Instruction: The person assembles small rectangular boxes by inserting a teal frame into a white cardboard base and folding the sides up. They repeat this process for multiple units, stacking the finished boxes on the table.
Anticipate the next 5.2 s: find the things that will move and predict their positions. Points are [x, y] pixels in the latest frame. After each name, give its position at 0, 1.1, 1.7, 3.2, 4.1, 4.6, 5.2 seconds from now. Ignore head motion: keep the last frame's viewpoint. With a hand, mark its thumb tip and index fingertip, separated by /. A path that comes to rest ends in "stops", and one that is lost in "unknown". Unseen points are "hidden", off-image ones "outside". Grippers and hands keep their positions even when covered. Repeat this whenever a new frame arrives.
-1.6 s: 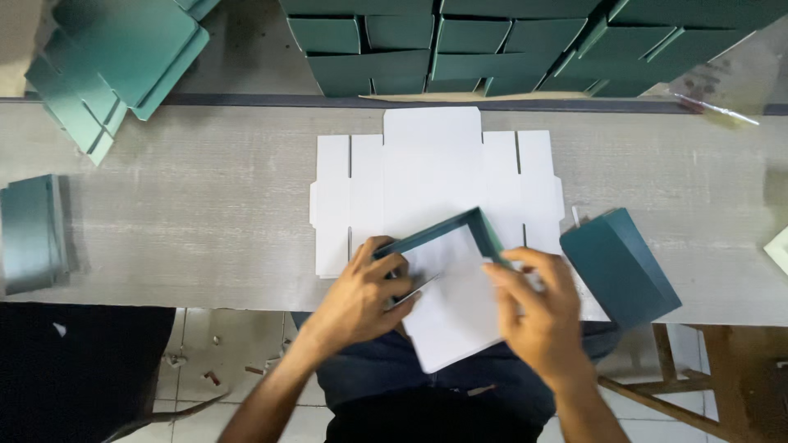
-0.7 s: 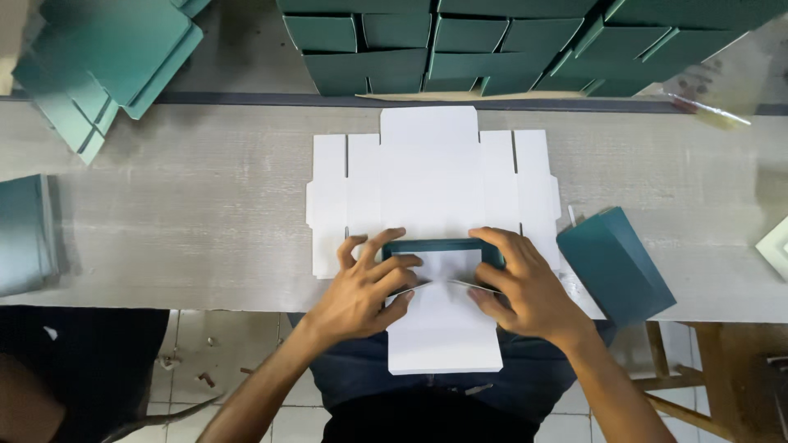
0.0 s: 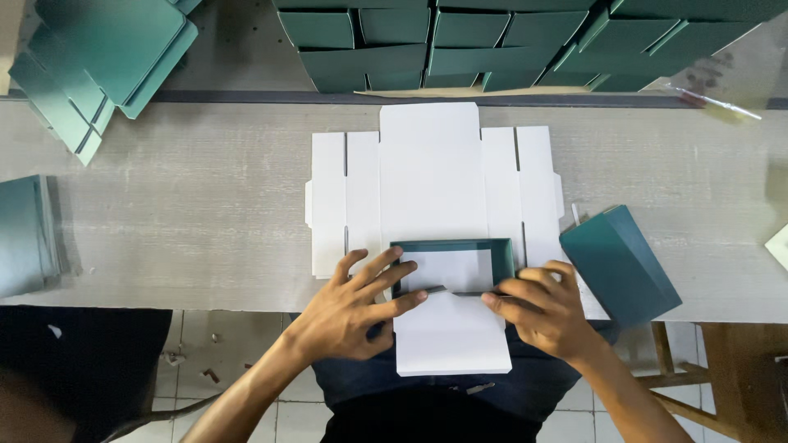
teal cardboard box: [452, 295] [451, 265] [452, 261] [440, 245] [470, 249] [467, 252] [474, 251]
left hand: [386, 322]/[419, 299] [413, 277]/[405, 261] [438, 295]/[404, 293] [425, 287]/[433, 272] [449, 303]/[442, 281] [447, 304]/[443, 290] [435, 301]/[425, 289]
right hand: [504, 300]/[488, 304] [497, 279]/[505, 268] [493, 289]/[508, 282] [444, 315]/[463, 302] [460, 295]/[467, 287] [468, 290]/[469, 280] [457, 305]/[457, 274]

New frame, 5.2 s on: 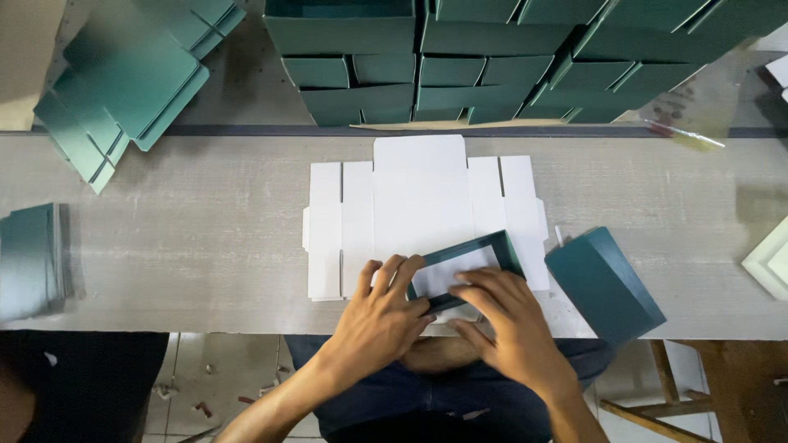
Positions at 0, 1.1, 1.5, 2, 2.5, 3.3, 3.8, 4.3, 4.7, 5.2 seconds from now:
teal cardboard box: [465, 271] [453, 285] [453, 285] [457, 294] [454, 292] [458, 295] [457, 287] stops
teal rectangular insert card: [602, 288] [614, 284] [618, 284] [468, 292] [453, 289] stops
left hand: [429, 320]/[419, 308] [399, 310]/[410, 245] [400, 313]/[416, 252] [404, 317]/[417, 253] [411, 319]/[427, 266] [405, 319]/[406, 282] [408, 318]/[424, 272] [428, 285]/[411, 268] [433, 297]/[412, 272] [436, 296]/[438, 264]
right hand: [450, 323]/[450, 293] [593, 319]/[624, 290] [612, 319]/[627, 287] [470, 324]/[471, 306] [447, 312]/[455, 302] [494, 283]/[496, 270] [478, 303]/[488, 279] [470, 316]/[489, 284] [460, 317]/[482, 280] [450, 322]/[474, 275]

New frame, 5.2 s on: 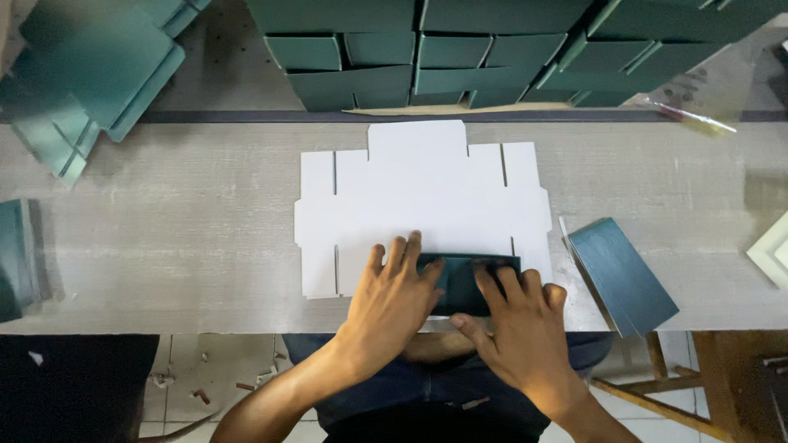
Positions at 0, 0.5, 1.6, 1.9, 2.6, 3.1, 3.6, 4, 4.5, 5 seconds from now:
teal cardboard box: [461, 284] [464, 282] [459, 295] [447, 297] [399, 293] outside outside outside stops
teal rectangular insert card: [461, 284] [464, 281] [459, 295] [447, 298] [403, 293] outside outside outside hidden hidden
left hand: [437, 293]/[438, 260] [453, 281]/[428, 269] [445, 298]/[405, 283] [416, 334]/[419, 282] [358, 298]/[348, 225] [397, 284]/[397, 257] [394, 285]/[392, 252] [409, 301]/[403, 262] [425, 323]/[422, 272] [425, 320]/[427, 304]
right hand: [452, 320]/[476, 270] [446, 312]/[476, 271] [446, 329]/[475, 288] [461, 337]/[465, 300] [459, 328]/[454, 331] [382, 16]/[374, 30] outside [375, 5]/outside [449, 323]/[442, 272] [454, 328]/[456, 294]

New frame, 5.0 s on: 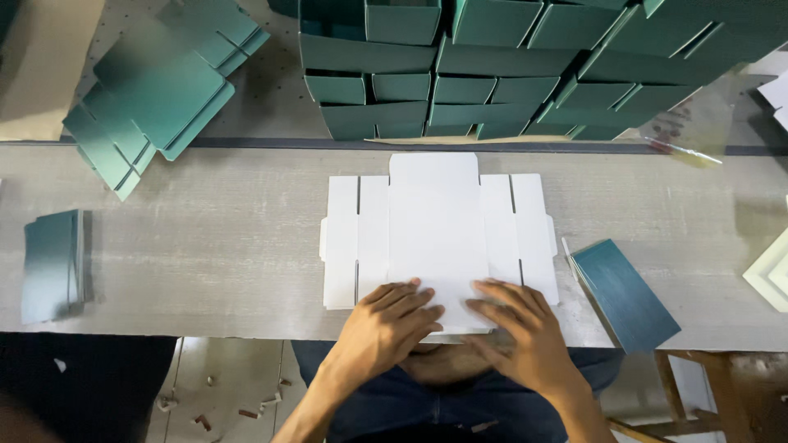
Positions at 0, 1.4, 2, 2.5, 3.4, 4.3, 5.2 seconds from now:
white and teal die-cut box blank: [436, 241] [443, 251] [439, 242] [442, 258] stops
left hand: [437, 327]/[439, 312] [417, 263]/[402, 238] [413, 279]/[416, 270] [410, 328]/[409, 313] [427, 291]/[431, 272] [425, 289]/[429, 288] [389, 305]/[430, 301]
right hand: [464, 337]/[467, 304] [469, 264]/[495, 242] [484, 268]/[494, 263] [494, 341]/[479, 316] [454, 305]/[446, 270] [461, 294]/[450, 286] [594, 318]/[577, 296]

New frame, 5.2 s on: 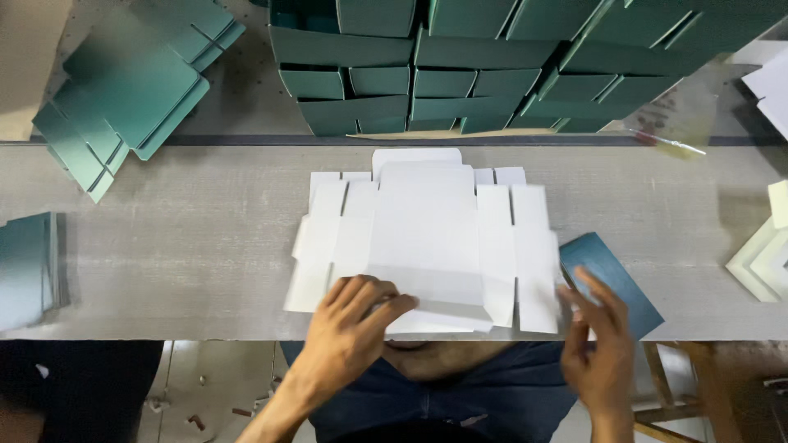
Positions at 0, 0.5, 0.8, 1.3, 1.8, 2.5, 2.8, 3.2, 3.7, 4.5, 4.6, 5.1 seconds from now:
white and teal die-cut box blank: [426, 255] [469, 258] [448, 249] [444, 239] [447, 237] [456, 244] [456, 242] [454, 243] [484, 296] [445, 272] [444, 263] [443, 258]
left hand: [371, 304]/[412, 299] [347, 269]/[385, 248] [428, 312]/[420, 275] [420, 270]/[417, 251] [422, 275]/[421, 237] [426, 311]/[434, 288] [424, 308]/[432, 293] [442, 330]/[433, 286] [330, 344]/[374, 350] [391, 312]/[403, 292] [417, 285]/[390, 285] [408, 279]/[395, 275]
right hand: [579, 312]/[561, 290] [561, 350]/[545, 325] [505, 359]/[497, 326] [493, 272]/[515, 282] [442, 284]/[451, 220] [449, 316]/[452, 291] [451, 313]/[449, 294] [450, 331]/[445, 300] [569, 313]/[571, 291] [487, 329]/[482, 302] [471, 293]/[489, 268] [478, 284]/[500, 272]

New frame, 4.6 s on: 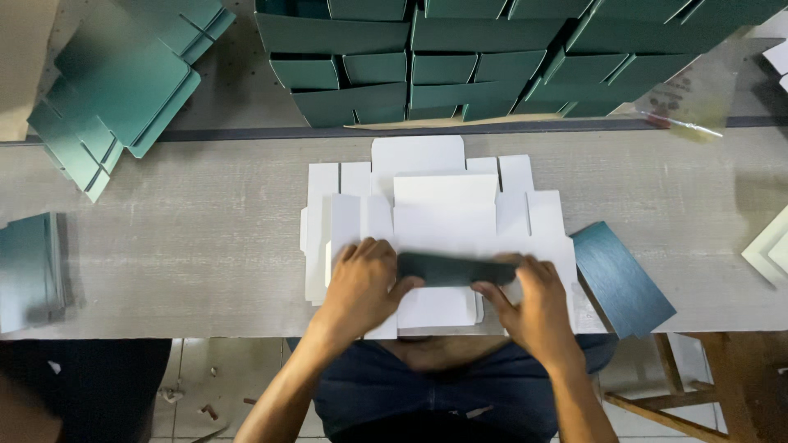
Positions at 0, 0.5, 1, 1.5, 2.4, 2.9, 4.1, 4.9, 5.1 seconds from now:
white and teal die-cut box blank: [447, 257] [445, 252] [448, 260] [448, 253] [446, 255] [453, 273] [449, 222] stops
left hand: [420, 280]/[391, 280] [409, 274]/[396, 270] [420, 323]/[400, 316] [426, 292]/[433, 266] [443, 307]/[432, 262] [354, 296]/[395, 286] [371, 291]/[387, 253] [419, 293]/[427, 270] [418, 290]/[432, 278]
right hand: [475, 287]/[493, 262] [482, 277]/[505, 265] [477, 327]/[481, 318] [465, 297]/[456, 266] [486, 320]/[476, 284] [566, 346]/[554, 324] [477, 300]/[468, 292] [447, 289]/[449, 268] [449, 292]/[446, 279]

